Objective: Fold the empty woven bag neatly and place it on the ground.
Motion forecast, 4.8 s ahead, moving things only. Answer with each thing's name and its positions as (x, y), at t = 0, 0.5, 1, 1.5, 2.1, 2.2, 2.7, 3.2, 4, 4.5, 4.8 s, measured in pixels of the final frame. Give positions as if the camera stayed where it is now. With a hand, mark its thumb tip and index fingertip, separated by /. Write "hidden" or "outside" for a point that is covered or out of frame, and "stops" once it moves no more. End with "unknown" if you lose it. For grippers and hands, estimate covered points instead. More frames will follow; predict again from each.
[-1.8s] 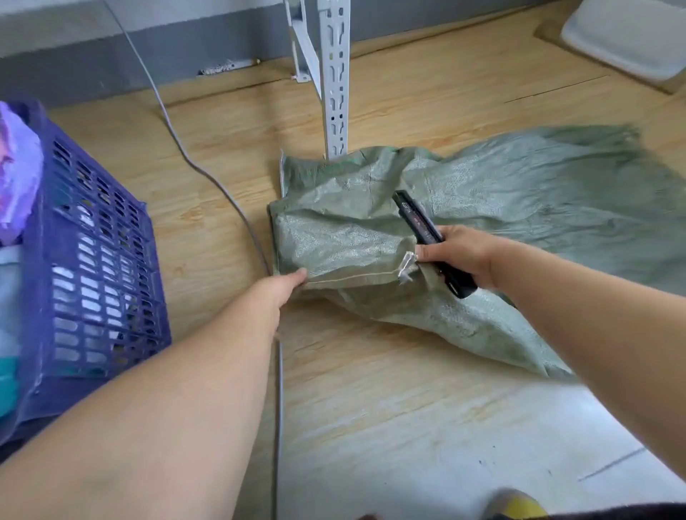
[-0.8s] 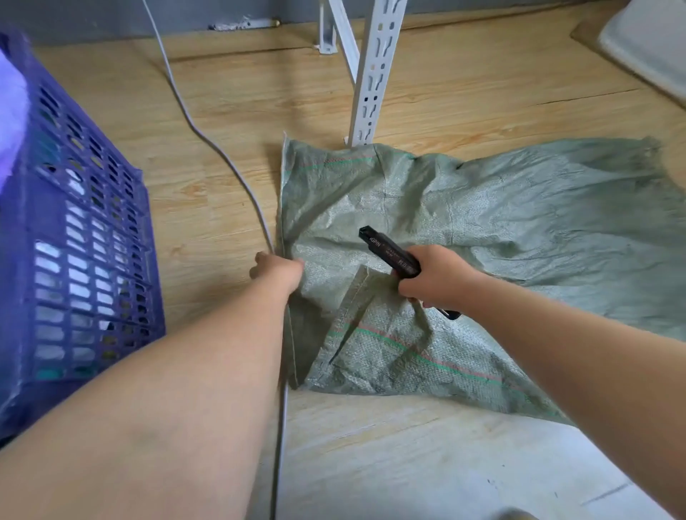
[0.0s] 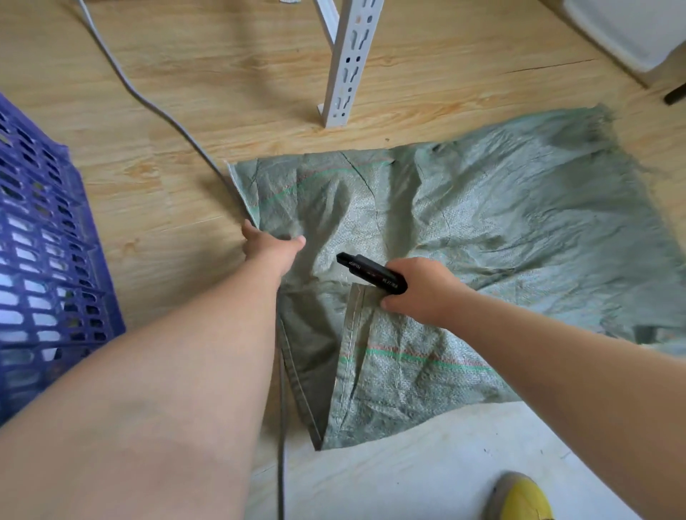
green woven bag: (466, 252) (482, 252) (547, 246) (594, 235) (680, 215) (685, 212) (640, 190) (597, 139) (582, 166) (553, 178) (555, 162)
black utility knife: (387, 280) (393, 270) (428, 212) (476, 189) (571, 96) (580, 83) (631, 36) outside (601, 135) (564, 177) (596, 167)
left hand: (303, 239)/(242, 223) (319, 255)/(286, 258) (391, 255)/(412, 235) (371, 111)/(369, 85) (552, 137)/(515, 90) (511, 90)/(524, 85) outside unknown
right hand: (384, 301)/(384, 292) (375, 296)/(383, 283) (403, 238)/(408, 221) (442, 211)/(450, 199) (525, 96)/(541, 93) (530, 84)/(541, 60) (583, 73)/outside outside (559, 148)/(555, 123) (519, 202)/(537, 177) (551, 181)/(559, 171)

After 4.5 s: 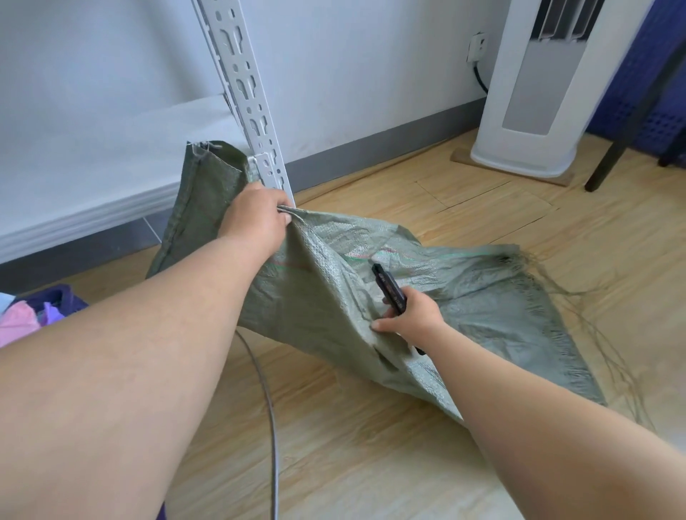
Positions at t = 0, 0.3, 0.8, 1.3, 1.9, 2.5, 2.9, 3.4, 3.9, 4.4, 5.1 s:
green woven bag: (370, 311) (361, 304) (359, 304) (359, 304) (315, 290) (309, 286) (357, 298) (341, 295) (319, 300) (322, 295) (354, 288)
black utility knife: (399, 302) (398, 297) (412, 335) (425, 263) (385, 221) (373, 213) (358, 229) (396, 260) (389, 295) (383, 266) (390, 188)
left hand: (287, 211)/(291, 208) (269, 210)/(276, 209) (268, 215)/(276, 213) (271, 228)/(286, 229) (187, 199)/(213, 190) (168, 224)/(164, 185) (320, 251)/(317, 248) (316, 234)/(317, 230) (255, 206)/(257, 204) (277, 188)/(276, 187) (328, 188)/(336, 176)
right hand: (371, 326)/(386, 306) (366, 313)/(385, 302) (392, 353)/(406, 331) (423, 276)/(421, 268) (382, 233)/(378, 223) (370, 232)/(365, 222) (349, 249)/(356, 233) (373, 280)/(382, 259) (367, 307)/(374, 301) (357, 279)/(372, 271) (374, 197)/(379, 198)

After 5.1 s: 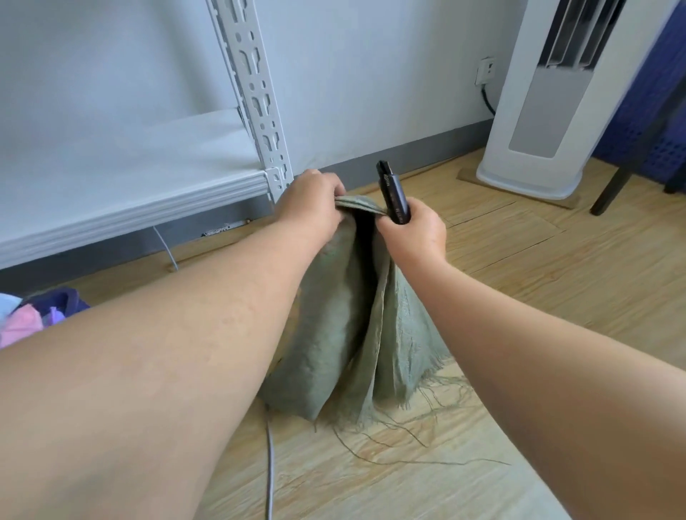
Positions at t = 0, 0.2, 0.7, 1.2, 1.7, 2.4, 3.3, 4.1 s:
green woven bag: (359, 306) (355, 304) (384, 304) (398, 329) (396, 313) (375, 289) (366, 365) (322, 379)
black utility knife: (398, 208) (376, 221) (410, 168) (401, 212) (478, 268) (496, 283) (480, 392) (418, 395)
left hand: (337, 205)/(345, 194) (305, 185)/(327, 173) (335, 129)/(322, 138) (368, 184)/(329, 201) (332, 172)/(332, 182) (290, 167)/(302, 174) (284, 323)/(279, 326) (231, 364)/(225, 364)
right hand: (382, 216)/(387, 217) (350, 217)/(362, 223) (380, 177)/(395, 167) (375, 225)/(386, 213) (454, 250)/(463, 261) (490, 236)/(482, 277) (448, 391)/(474, 407) (382, 393)/(413, 406)

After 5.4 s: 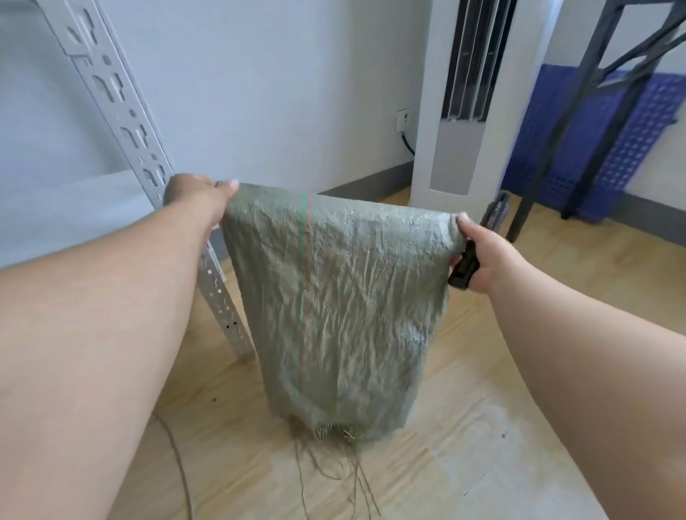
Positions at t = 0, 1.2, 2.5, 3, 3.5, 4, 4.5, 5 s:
green woven bag: (341, 306) (360, 253) (310, 379) (324, 383) (317, 404) (316, 436) (313, 442) (353, 434)
black utility knife: (479, 241) (493, 291) (365, 430) (384, 422) (394, 411) (288, 456) (294, 478) (334, 455)
left hand: (235, 178)/(217, 185) (266, 252)/(270, 253) (302, 471)/(292, 499) (296, 498)/(286, 503) (249, 514)/(222, 518) outside (223, 510)/(207, 477) (319, 500)/(313, 433)
right hand: (451, 214)/(450, 232) (480, 278)/(481, 276) (343, 427)/(361, 433) (368, 431)/(378, 419) (385, 424)/(400, 415) (281, 466)/(277, 457) (273, 480)/(273, 466) (321, 456)/(314, 459)

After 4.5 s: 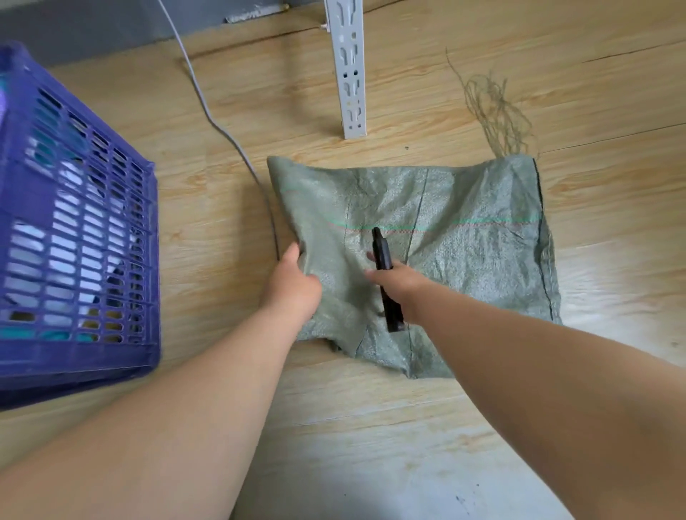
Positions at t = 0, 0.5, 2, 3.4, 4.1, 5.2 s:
green woven bag: (423, 252) (473, 262) (403, 339) (394, 266) (394, 268) (436, 233)
black utility knife: (387, 279) (442, 275) (385, 250) (389, 288) (463, 243) (419, 311)
left hand: (311, 276)/(298, 239) (420, 311)/(432, 241) (338, 356)/(373, 313) (372, 300)/(333, 258) (398, 339)/(391, 311) (380, 296)/(372, 275)
right hand: (365, 271)/(366, 259) (425, 270)/(417, 270) (382, 255)/(369, 227) (367, 293)/(361, 284) (455, 240)/(462, 234) (429, 329)/(423, 285)

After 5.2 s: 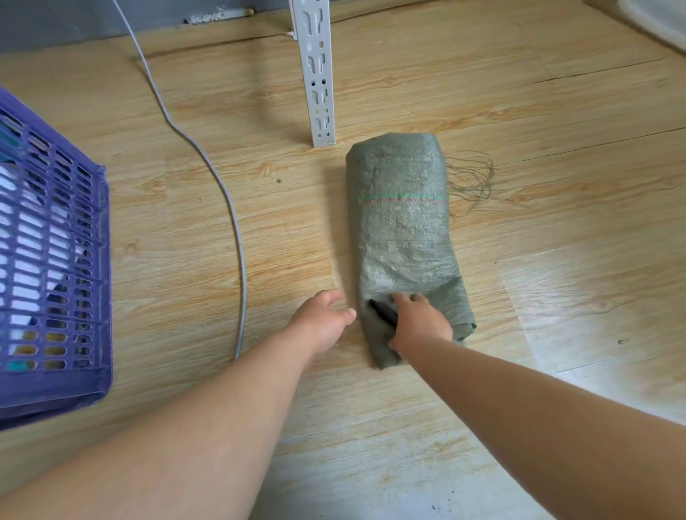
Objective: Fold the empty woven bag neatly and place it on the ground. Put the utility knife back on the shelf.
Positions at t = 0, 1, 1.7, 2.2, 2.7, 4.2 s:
green woven bag: (405, 241) (389, 102) stops
black utility knife: (391, 319) (345, 225) (245, 93) hidden hidden hidden
left hand: (353, 306)/(344, 285) (313, 241)/(311, 229) (220, 121)/(240, 132) unknown
right hand: (401, 337)/(394, 294) (327, 219)/(328, 221) (238, 89)/(225, 115) unknown

